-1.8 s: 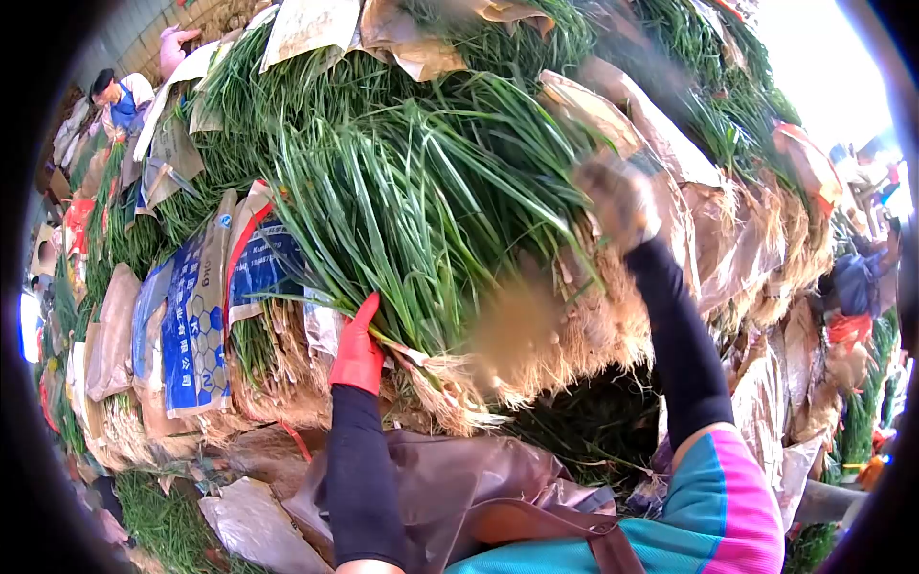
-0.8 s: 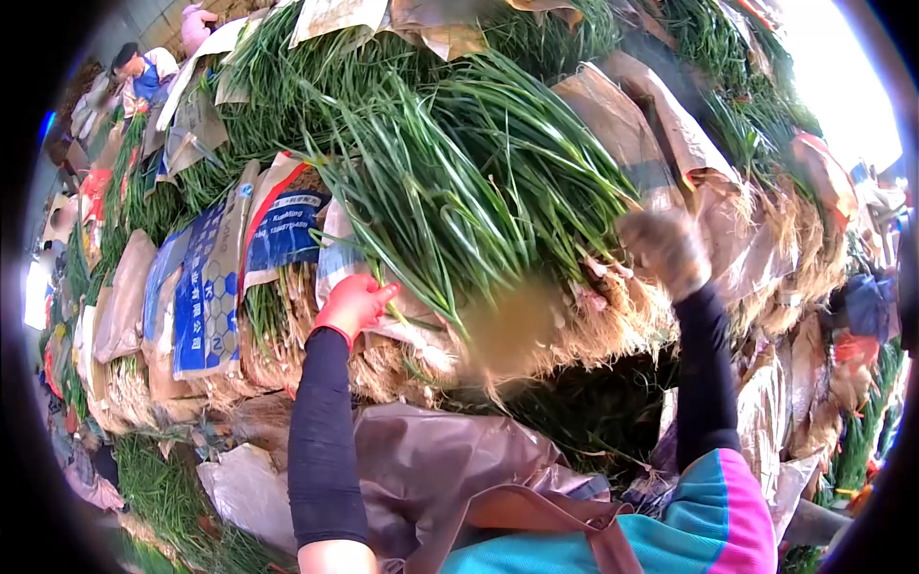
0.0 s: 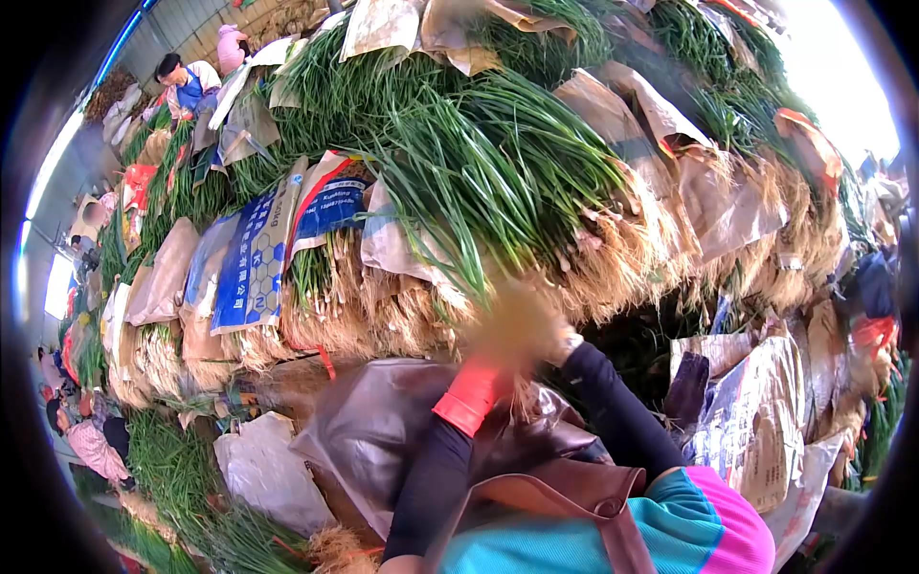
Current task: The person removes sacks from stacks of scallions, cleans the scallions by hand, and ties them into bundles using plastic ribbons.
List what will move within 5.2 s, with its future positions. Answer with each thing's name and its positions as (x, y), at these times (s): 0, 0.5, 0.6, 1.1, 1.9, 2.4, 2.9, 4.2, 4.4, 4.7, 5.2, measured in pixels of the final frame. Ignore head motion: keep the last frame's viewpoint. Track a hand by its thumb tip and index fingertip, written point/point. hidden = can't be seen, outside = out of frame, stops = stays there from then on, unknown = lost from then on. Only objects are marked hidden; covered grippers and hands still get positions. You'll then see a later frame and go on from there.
bunch of cleaned scallions: (471, 280) (397, 302) (368, 286) (416, 302) (427, 290) (435, 303) (447, 289) (392, 273) (433, 292) (449, 301) (424, 296)
left hand: (507, 353)/(517, 352) (434, 344)/(446, 344) (410, 314)/(422, 302) (440, 329)/(453, 331) (447, 300)/(458, 299) (454, 321)/(461, 321) (470, 310)/(472, 308) (409, 299)/(419, 289) (457, 314)/(465, 308) (473, 329)/(480, 328) (442, 323)/(450, 301)
right hand: (508, 325)/(512, 296) (500, 317)/(508, 306) (457, 302)/(467, 286) (447, 329)/(443, 309) (459, 334)/(468, 326) (491, 330)/(497, 326) (481, 324)/(483, 323) (543, 345)/(546, 342) (523, 294)/(527, 297) (491, 316)/(485, 313) (534, 293)/(545, 293)

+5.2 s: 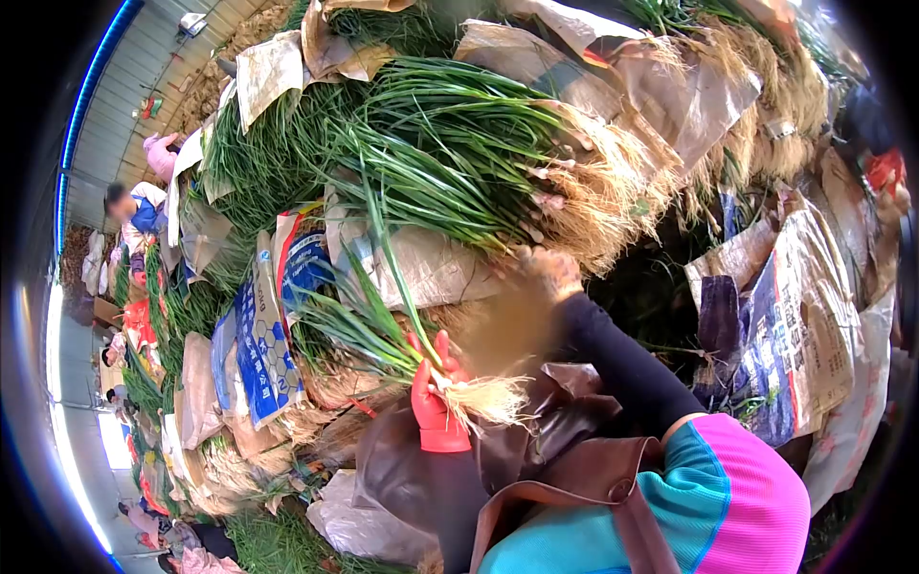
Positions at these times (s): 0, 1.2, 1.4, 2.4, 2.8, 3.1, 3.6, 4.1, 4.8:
bunch of cleaned scallions: (395, 344) (410, 358) (411, 355) (408, 345) (412, 341) (383, 344) (401, 338) (385, 340) (411, 330)
left hand: (422, 364)/(424, 336) (447, 375)/(453, 369) (460, 374)/(469, 366) (441, 361)/(446, 341) (440, 369)/(449, 359) (413, 375)/(413, 346) (425, 358)/(435, 343) (419, 377)/(426, 357) (456, 344)/(463, 334)
right hand: (512, 282)/(525, 276) (469, 325)/(479, 320) (454, 344)/(458, 331) (489, 290)/(491, 284) (443, 305)/(437, 322) (467, 315)/(473, 315) (458, 324)/(461, 321) (440, 334)/(448, 339) (463, 309)/(469, 314)

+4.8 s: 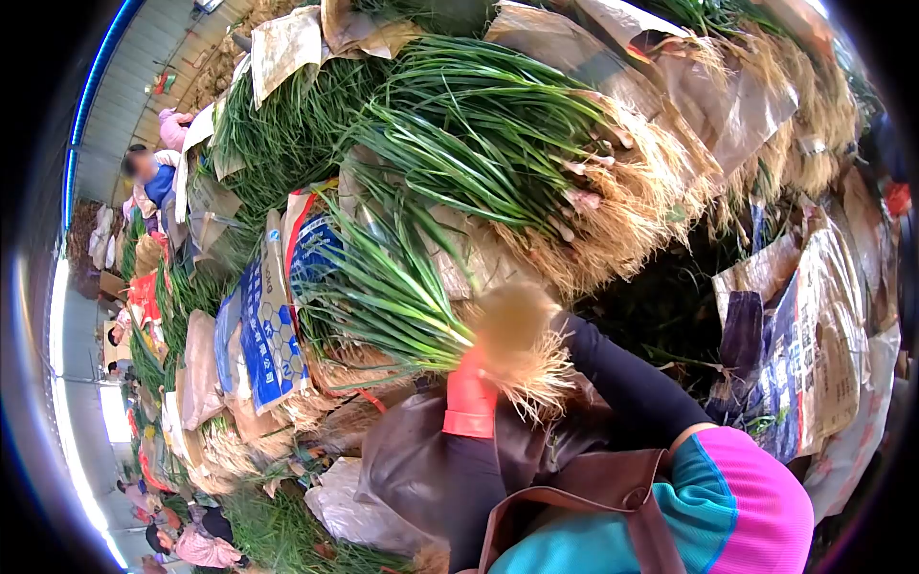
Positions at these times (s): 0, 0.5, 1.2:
bunch of cleaned scallions: (428, 327) (420, 331) (403, 402)
left hand: (476, 345)/(484, 334) (476, 365)/(486, 355) (486, 464)/(488, 452)
right hand: (487, 309)/(491, 313) (468, 329)/(487, 321) (405, 252)/(416, 275)

